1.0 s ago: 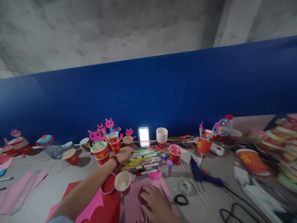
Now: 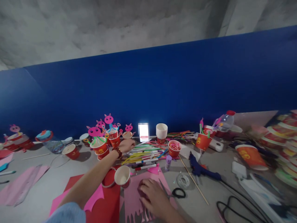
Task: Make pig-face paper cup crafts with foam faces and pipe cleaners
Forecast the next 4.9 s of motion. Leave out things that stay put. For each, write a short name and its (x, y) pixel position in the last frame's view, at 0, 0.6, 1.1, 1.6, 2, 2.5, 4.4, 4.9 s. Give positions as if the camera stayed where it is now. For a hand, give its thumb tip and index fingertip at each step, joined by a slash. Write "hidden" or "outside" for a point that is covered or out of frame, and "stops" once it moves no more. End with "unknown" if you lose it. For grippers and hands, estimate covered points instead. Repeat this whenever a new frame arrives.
light blue straw: hidden hidden hidden hidden hidden hidden (127, 204) (143, 204)
right hand: (142, 200)/(139, 192) (142, 201)/(139, 192) (142, 200)/(139, 192) (142, 201)/(138, 192) (141, 201)/(138, 192) (142, 201)/(138, 192) outside (139, 159)/(139, 159)

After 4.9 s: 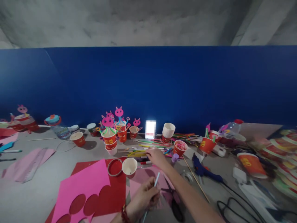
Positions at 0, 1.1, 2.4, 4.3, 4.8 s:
light blue straw: (152, 193) (151, 193) (148, 199) (150, 186) (145, 184)
yellow straw: hidden hidden (154, 167) hidden (145, 135)
yellow straw: hidden hidden (157, 162) hidden (146, 137)
left hand: (161, 183)/(156, 186) (158, 184)/(154, 185) (156, 178)/(156, 180) (153, 176)/(152, 184) (148, 172)/(148, 179)
right hand: (146, 154)/(145, 153) (143, 152)/(143, 148) (156, 173)/(153, 175) (146, 146)/(147, 142) (146, 141)/(146, 144)

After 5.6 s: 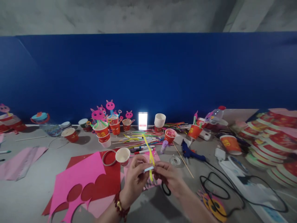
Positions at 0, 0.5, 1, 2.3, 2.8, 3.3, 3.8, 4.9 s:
light blue straw: (148, 169) (136, 166) (135, 170) (132, 177) (133, 175) (135, 176) (136, 181) (133, 174)
yellow straw: (150, 161) (143, 169) (143, 167) (141, 167) (146, 171) (147, 180) (147, 180) (135, 169)
yellow straw: (152, 160) (158, 165) (149, 171) (155, 157) (151, 171) (152, 182) (150, 181) (137, 169)
left hand: (148, 169)/(153, 166) (146, 159)/(148, 162) (145, 159)/(146, 162) (141, 162)/(144, 158) (148, 167)/(151, 171) (149, 165)/(150, 175) (148, 168)/(149, 175) (144, 172)/(145, 174)
right hand: (153, 167)/(151, 170) (161, 173)/(158, 167) (148, 156)/(148, 158) (156, 154)/(153, 152) (147, 166)/(145, 168) (147, 158)/(148, 163) (146, 158)/(148, 162) (148, 177)/(148, 179)

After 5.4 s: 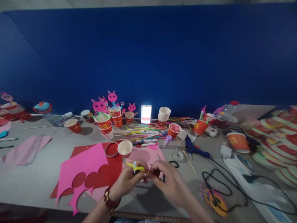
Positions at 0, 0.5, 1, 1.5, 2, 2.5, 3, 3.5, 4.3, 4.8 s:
light blue straw: (135, 169) (133, 170) (129, 171) (127, 180) (124, 185) (128, 179) (133, 179) (132, 174) (127, 168) (129, 171)
yellow straw: (138, 168) (136, 168) (133, 171) (129, 176) (128, 180) (132, 174) (137, 172) (137, 168) (138, 165) (135, 165)
yellow straw: (140, 169) (139, 169) (136, 172) (134, 176) (130, 176) (134, 173) (137, 174) (137, 171) (139, 166) (135, 169)
left hand: (148, 172)/(148, 173) (146, 171)/(147, 174) (144, 175)/(143, 173) (143, 175)/(142, 176) (143, 178)/(140, 181) (142, 172)/(143, 178) (143, 174)/(145, 178) (146, 175)/(145, 184) (141, 165)/(143, 167) (143, 169)/(145, 173)
right hand: (150, 174)/(153, 177) (150, 175)/(149, 178) (148, 176)/(148, 179) (147, 175)/(147, 179) (146, 179)/(144, 185) (146, 178)/(147, 179) (149, 173)/(148, 175) (149, 176)/(151, 178) (185, 204)/(195, 210) (147, 173)/(147, 174)

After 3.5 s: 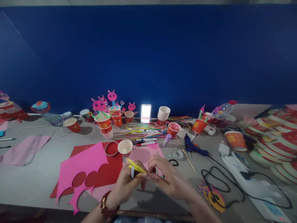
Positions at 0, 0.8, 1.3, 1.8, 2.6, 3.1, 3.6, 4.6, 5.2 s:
light blue straw: (133, 172) (128, 167) (130, 170) (135, 169) (127, 164) (135, 166) (136, 171) (137, 175) (137, 179)
yellow straw: (138, 167) (139, 163) (135, 163) (139, 162) (137, 162) (143, 164) (146, 167) (147, 180) (148, 172)
yellow straw: (138, 169) (140, 165) (136, 167) (138, 166) (139, 163) (146, 167) (147, 168) (148, 180) (149, 173)
left hand: (147, 173)/(146, 182) (141, 163)/(144, 165) (144, 168)/(146, 171) (146, 166)/(145, 182) (138, 160)/(137, 172) (145, 164)/(144, 165) (146, 163)/(147, 160) (152, 167)/(151, 174) (150, 167)/(155, 176)
right hand: (150, 174)/(152, 176) (186, 201)/(195, 207) (148, 171)/(147, 172) (150, 174)/(150, 178) (178, 187)/(185, 195) (172, 172)/(169, 173) (146, 177)/(152, 182) (147, 158)/(149, 162) (149, 152)/(153, 156)

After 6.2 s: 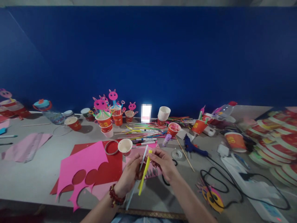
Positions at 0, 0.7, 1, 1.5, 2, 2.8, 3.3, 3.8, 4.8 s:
light blue straw: (138, 175) (139, 175) (137, 172) (136, 172) (137, 174) (143, 182) (141, 181) (142, 181) (143, 183)
left hand: (144, 155)/(145, 159) (149, 161)/(149, 166) (150, 160)/(146, 164) (148, 161)/(148, 165) (143, 155)/(146, 162) (148, 161)/(149, 159) (148, 161)/(148, 158) (149, 161)/(151, 160) (149, 160)/(153, 161)

